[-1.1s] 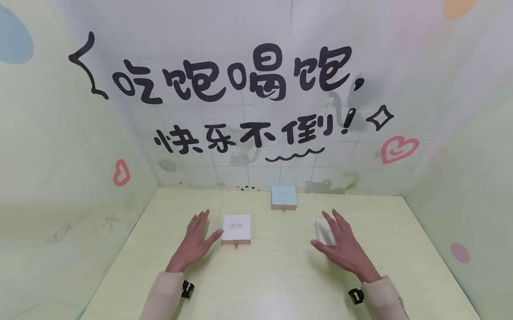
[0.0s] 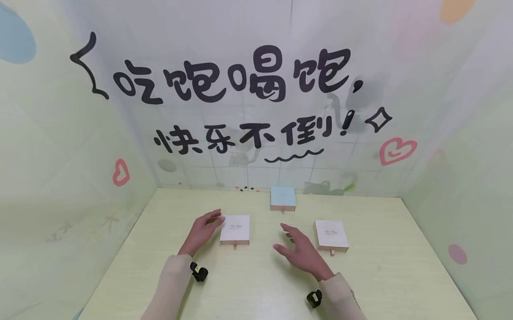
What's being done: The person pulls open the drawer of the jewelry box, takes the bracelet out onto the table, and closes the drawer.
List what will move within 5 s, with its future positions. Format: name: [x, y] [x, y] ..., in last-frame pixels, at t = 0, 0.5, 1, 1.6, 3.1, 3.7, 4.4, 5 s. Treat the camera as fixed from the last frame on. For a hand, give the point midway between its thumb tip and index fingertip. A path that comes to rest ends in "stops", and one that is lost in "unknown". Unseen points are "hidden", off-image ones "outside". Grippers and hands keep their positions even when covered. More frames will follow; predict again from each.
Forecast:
left hand: [215, 213] [218, 214] [217, 215] [218, 216] [210, 236] [213, 241] [222, 229] [236, 232]
right hand: [270, 234] [252, 235] [242, 235] [240, 235] [244, 226] [242, 221] [244, 221] [243, 234]

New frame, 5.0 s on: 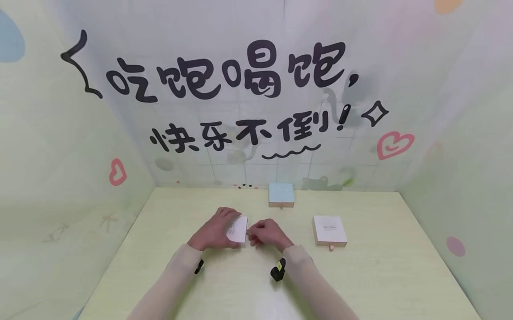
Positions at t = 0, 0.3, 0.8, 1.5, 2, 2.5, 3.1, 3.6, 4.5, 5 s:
right hand: [242, 232] [239, 232] [241, 232] [243, 232] [246, 232] [247, 233] [250, 233] [253, 233] [258, 233] [260, 233]

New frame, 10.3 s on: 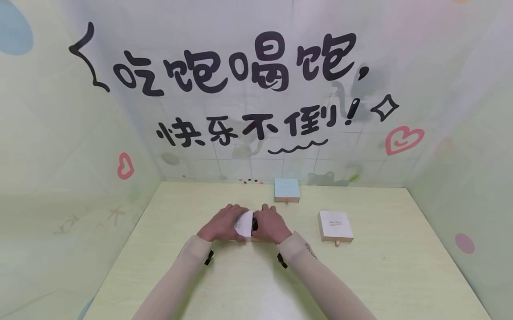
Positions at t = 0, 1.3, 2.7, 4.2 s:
round bangle bracelet: [258, 224] [259, 224] [243, 265] [243, 271]
right hand: [247, 227] [246, 225] [230, 267] [233, 265]

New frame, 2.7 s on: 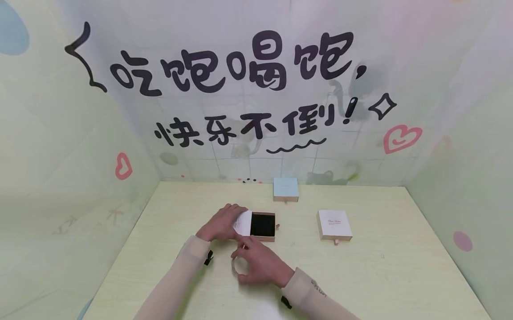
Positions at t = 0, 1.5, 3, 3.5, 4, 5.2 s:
right hand: [229, 266] [232, 265] [272, 215] [271, 225] [270, 227] [265, 226]

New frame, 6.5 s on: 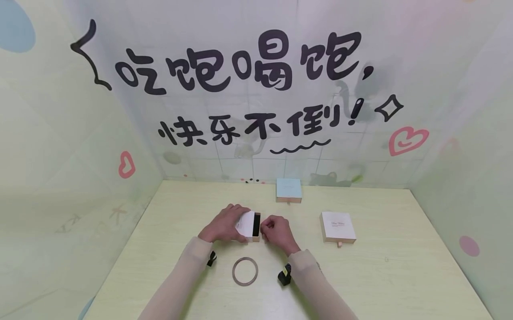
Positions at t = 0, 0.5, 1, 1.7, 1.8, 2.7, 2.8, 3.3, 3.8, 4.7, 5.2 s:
left hand: [241, 225] [242, 226] [242, 225] [236, 218] [233, 217] [222, 227] [222, 227] [222, 225] [221, 221] [223, 213] [224, 210]
right hand: [255, 227] [249, 227] [248, 227] [249, 219] [249, 218] [244, 216] [244, 216] [246, 219] [248, 222] [250, 229] [248, 233]

